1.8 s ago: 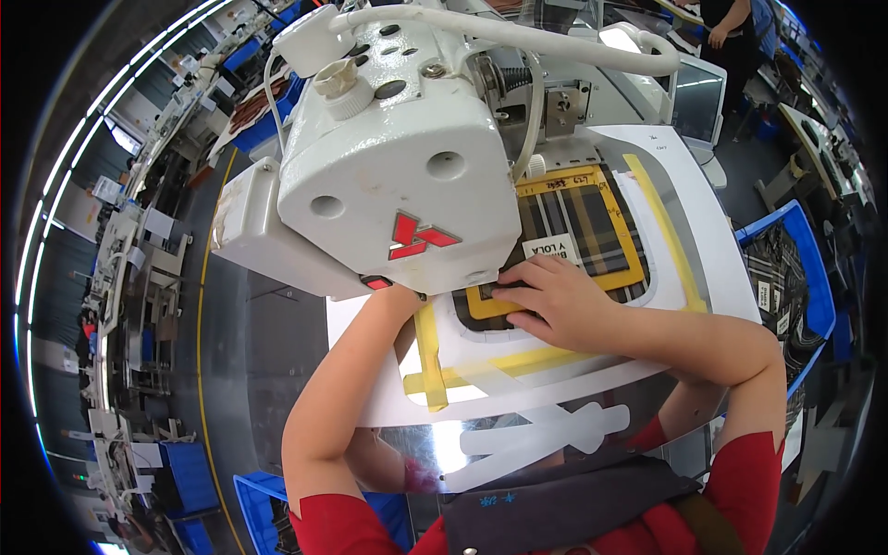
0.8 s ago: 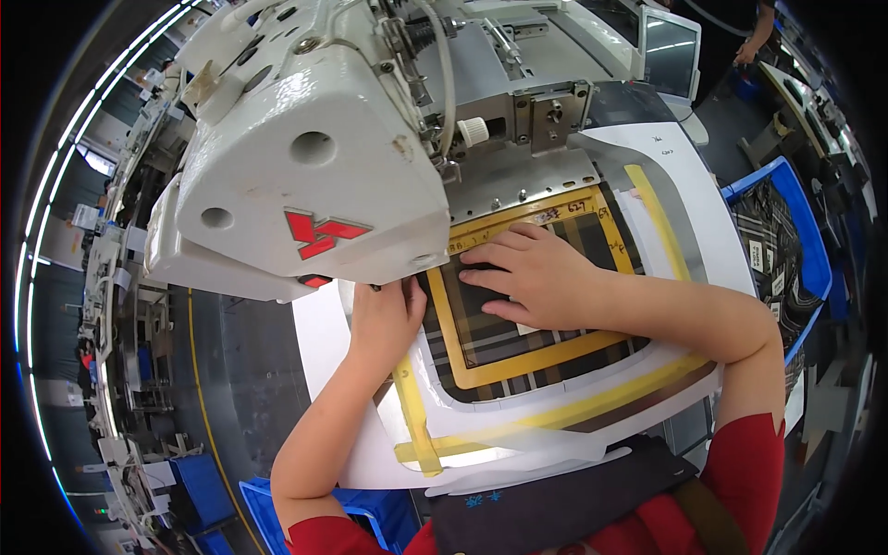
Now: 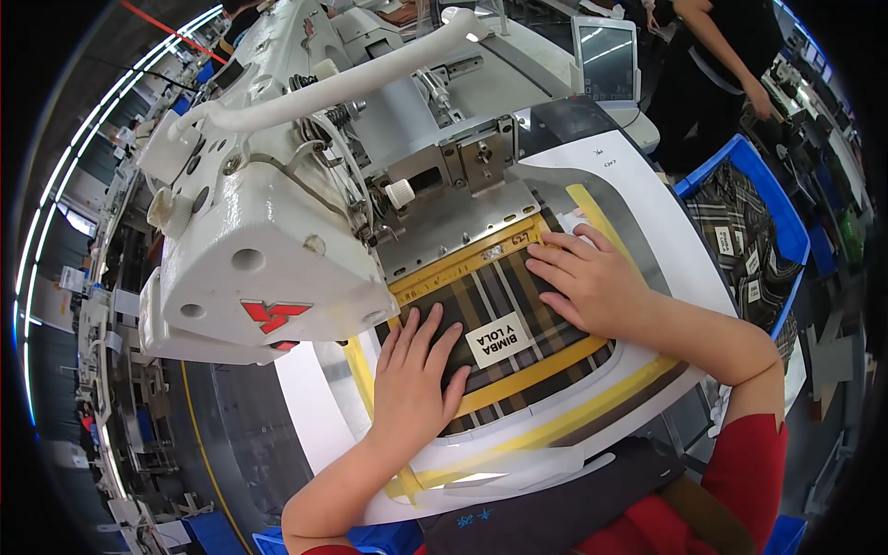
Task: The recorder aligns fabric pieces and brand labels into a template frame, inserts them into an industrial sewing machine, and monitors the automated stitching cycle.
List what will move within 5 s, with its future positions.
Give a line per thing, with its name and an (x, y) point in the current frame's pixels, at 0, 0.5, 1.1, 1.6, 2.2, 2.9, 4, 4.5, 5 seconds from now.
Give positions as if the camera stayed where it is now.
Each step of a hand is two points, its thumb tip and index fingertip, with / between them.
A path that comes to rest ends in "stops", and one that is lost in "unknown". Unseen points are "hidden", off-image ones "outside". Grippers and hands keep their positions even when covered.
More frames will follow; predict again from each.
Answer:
plaid fabric panel with labelled pocket: (494, 322) (492, 322) (491, 323) (485, 332) (462, 341) (454, 346) (447, 353) (446, 346) (442, 337)
yellow template frame on white board: (493, 316) (490, 319) (487, 320) (484, 328) (464, 337) (461, 344) (458, 348) (456, 346) (452, 337)
left hand: (463, 371)/(456, 326) (463, 367)/(456, 322) (458, 368)/(456, 324) (450, 374)/(446, 331) (456, 372)/(439, 330) (492, 349)/(479, 309) (506, 361)/(502, 328) (509, 377)/(513, 351) (507, 390)/(508, 353)
right hand: (549, 300)/(536, 265) (550, 294)/(536, 264) (553, 295)/(541, 268) (547, 307)/(534, 276) (522, 321)/(508, 290) (511, 331)/(496, 301) (547, 358)/(533, 348) (547, 370)/(531, 360) (542, 363)/(526, 350)

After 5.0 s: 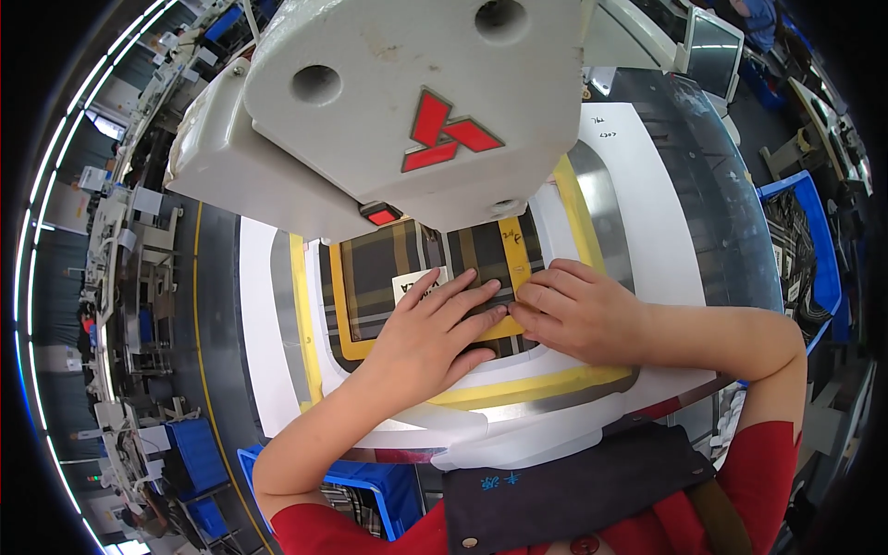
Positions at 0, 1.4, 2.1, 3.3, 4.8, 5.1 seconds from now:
plaid fabric panel with labelled pocket: (427, 271) (382, 236) (366, 229) (587, 157) hidden hidden
white rounded strip: hidden (488, 436) (400, 373) (471, 355) (432, 380) (494, 311)
yellow template frame on white board: (430, 272) (366, 240) (343, 237) (465, 196) stops
left hand: (488, 353)/(500, 309) (439, 293)/(426, 239) (421, 421)/(442, 402) (470, 376)/(479, 351) (452, 407)/(473, 340) (485, 339)/(479, 333)
right hand: (538, 332)/(522, 311) (508, 241)/(484, 227) (494, 245)/(479, 219) (697, 118)/(697, 120) (508, 347)/(463, 338) (537, 324)/(508, 279)

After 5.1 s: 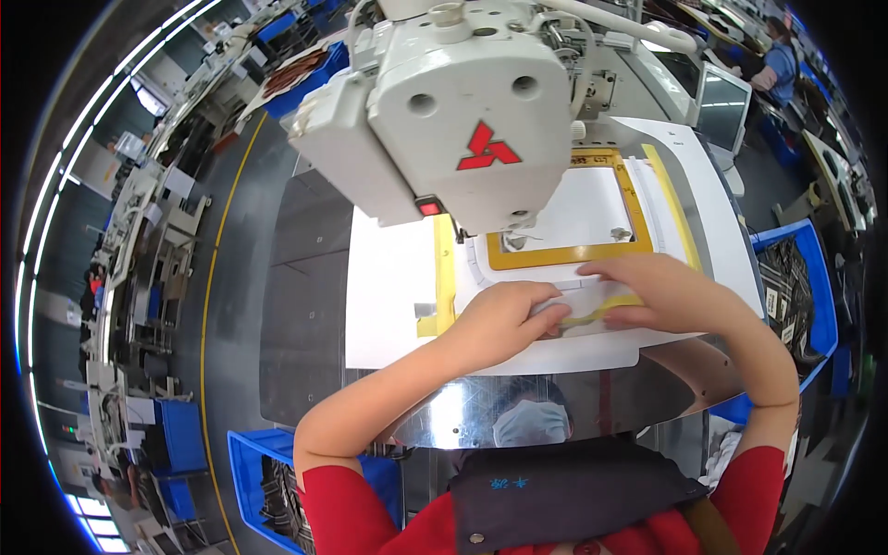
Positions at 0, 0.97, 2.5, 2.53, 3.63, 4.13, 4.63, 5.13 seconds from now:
plaid fabric panel: hidden hidden (354, 418) (350, 437) (355, 419) (287, 428) (397, 356) (404, 320)
white rounded strip: (576, 298) (559, 241) hidden hidden hidden hidden hidden hidden
left hand: (569, 318)/(556, 320) (520, 315)/(518, 261) (322, 424)/(326, 421) (334, 421)/(334, 419) (352, 405)/(355, 408) (220, 393)/(233, 391) (388, 273)/(371, 251) (414, 233)/(411, 219)
right hand: (607, 308)/(586, 276) (601, 241)/(622, 239) (642, 317)/(633, 291) (626, 346)/(614, 319) (600, 372)/(579, 357) (588, 395)/(562, 382) (571, 407)/(551, 387) (480, 321)/(450, 313)

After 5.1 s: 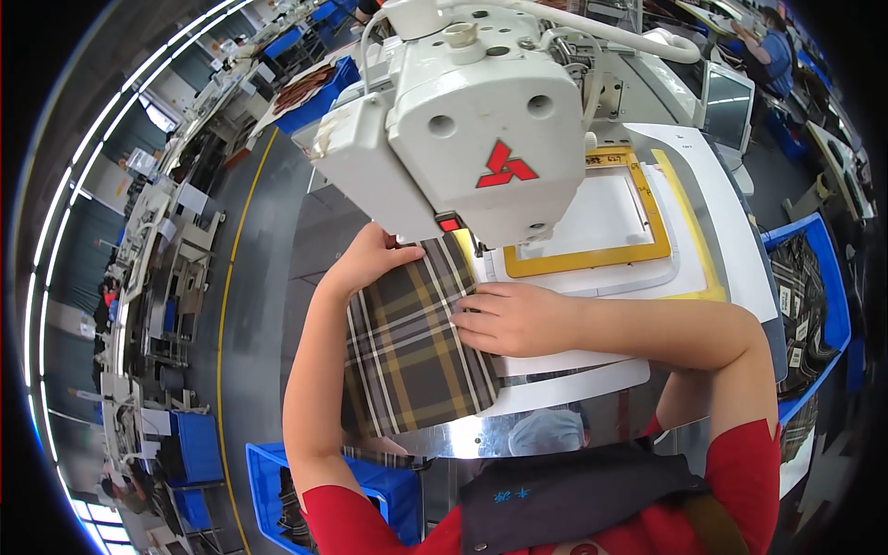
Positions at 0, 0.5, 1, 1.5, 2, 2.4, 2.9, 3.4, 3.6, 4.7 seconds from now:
plaid fabric panel: (416, 337) (432, 327) (445, 329) (567, 284) (577, 247) (580, 224) stops
plaid pocket piece with brand label: hidden hidden hidden hidden hidden hidden hidden hidden (809, 303) (814, 270)
left hand: (422, 252)/(419, 238) (433, 233)/(427, 201) (439, 235)/(427, 194) (440, 225)/(439, 210) (447, 228)/(446, 210) (439, 265)/(434, 253) (516, 354)/(515, 313) (504, 351)/(502, 310) (488, 339)/(493, 309) (579, 313)/(603, 304)
right hand: (489, 335)/(460, 329) (519, 337)/(495, 321) (527, 333)/(500, 317) (667, 298)/(652, 284) (628, 169)/(628, 169) (670, 240)/(667, 226) (635, 321)/(636, 293) (625, 318)/(629, 287) (748, 295)/(749, 283) (775, 350)/(779, 330)

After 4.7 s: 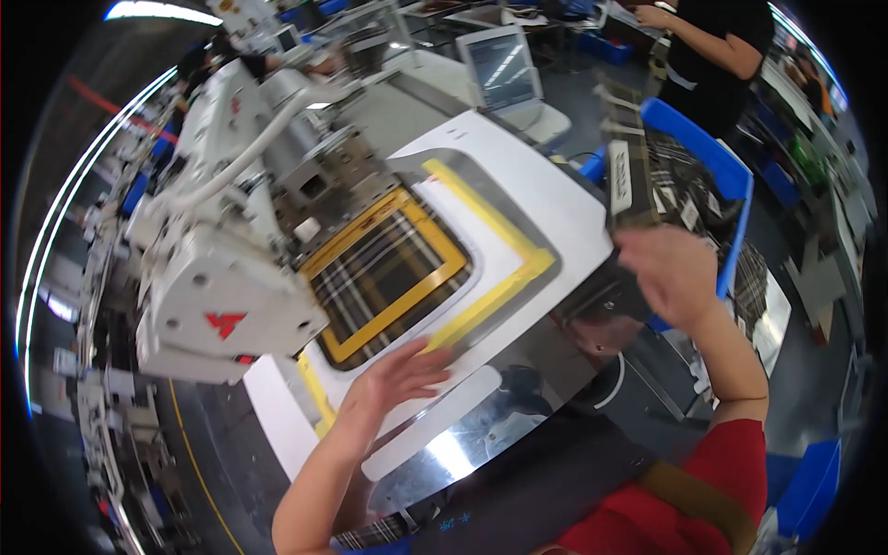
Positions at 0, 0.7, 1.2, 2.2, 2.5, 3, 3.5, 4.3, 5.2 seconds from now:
plaid pocket piece with brand label: (629, 169) (459, 343) (372, 280) (390, 273) (394, 269) (397, 267) (399, 252) (396, 301) (420, 341)
yellow template frame on white board: (379, 272) (379, 272) (379, 272) (379, 272) (379, 272) (379, 272) (384, 261) (387, 292) (402, 330)
left hand: (372, 372)/(427, 336) (417, 350)/(417, 330) (303, 351)/(301, 336) (339, 333)/(327, 303) (344, 335)/(328, 304) (338, 320)/(330, 292) (338, 318)/(334, 295) (355, 325)/(353, 301) (336, 361)/(323, 344)
right hand: (634, 271)/(623, 252) (495, 274)/(464, 250) (390, 236)/(395, 242) (380, 360)/(359, 350) (385, 354)/(366, 343) (389, 346)/(370, 337) (391, 332)/(373, 324) (379, 300)/(364, 284) (399, 353)/(377, 335)

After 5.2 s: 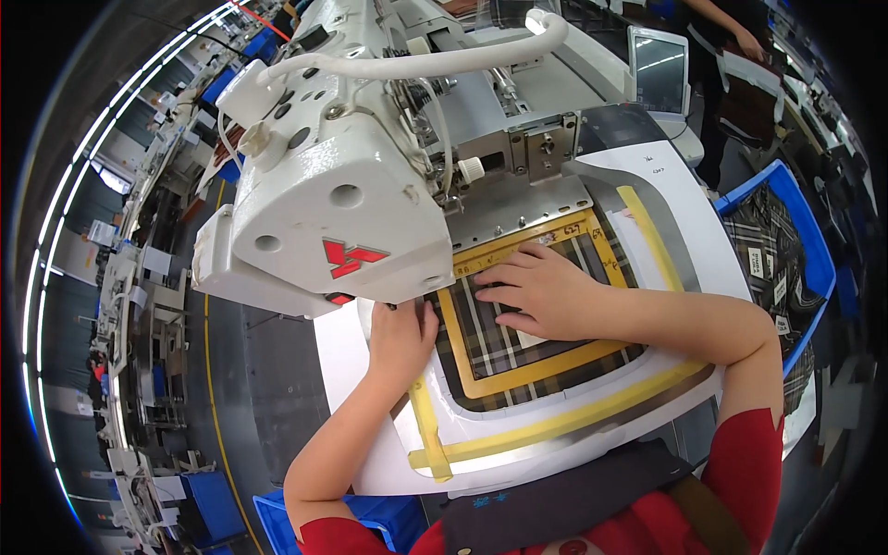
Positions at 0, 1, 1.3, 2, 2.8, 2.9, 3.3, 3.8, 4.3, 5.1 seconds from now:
plaid pocket piece with brand label: (524, 316) (544, 308) (544, 306) (540, 308) (504, 325) (496, 325) (491, 320) (484, 319) (481, 309) (467, 319)
yellow template frame on white board: (527, 305) (535, 309) (535, 308) (534, 309) (512, 313) (507, 313) (505, 310) (497, 313) (483, 310) (464, 330)
left hand: (428, 308)/(418, 286) (504, 346)/(500, 304) (502, 344)/(501, 303) (503, 343)/(495, 305) (533, 331)/(526, 285) (530, 330)/(526, 285) (532, 325)/(525, 281) (529, 327)/(543, 302) (540, 357)/(547, 328) (542, 370)/(538, 334)
right hand: (503, 323)/(486, 297) (608, 291)/(597, 255) (609, 289)/(596, 253) (605, 293)/(593, 256) (560, 314)/(551, 274) (554, 317)/(545, 278) (560, 318)/(550, 285) (579, 358)/(566, 338) (579, 354)/(563, 332) (576, 343)/(559, 330)

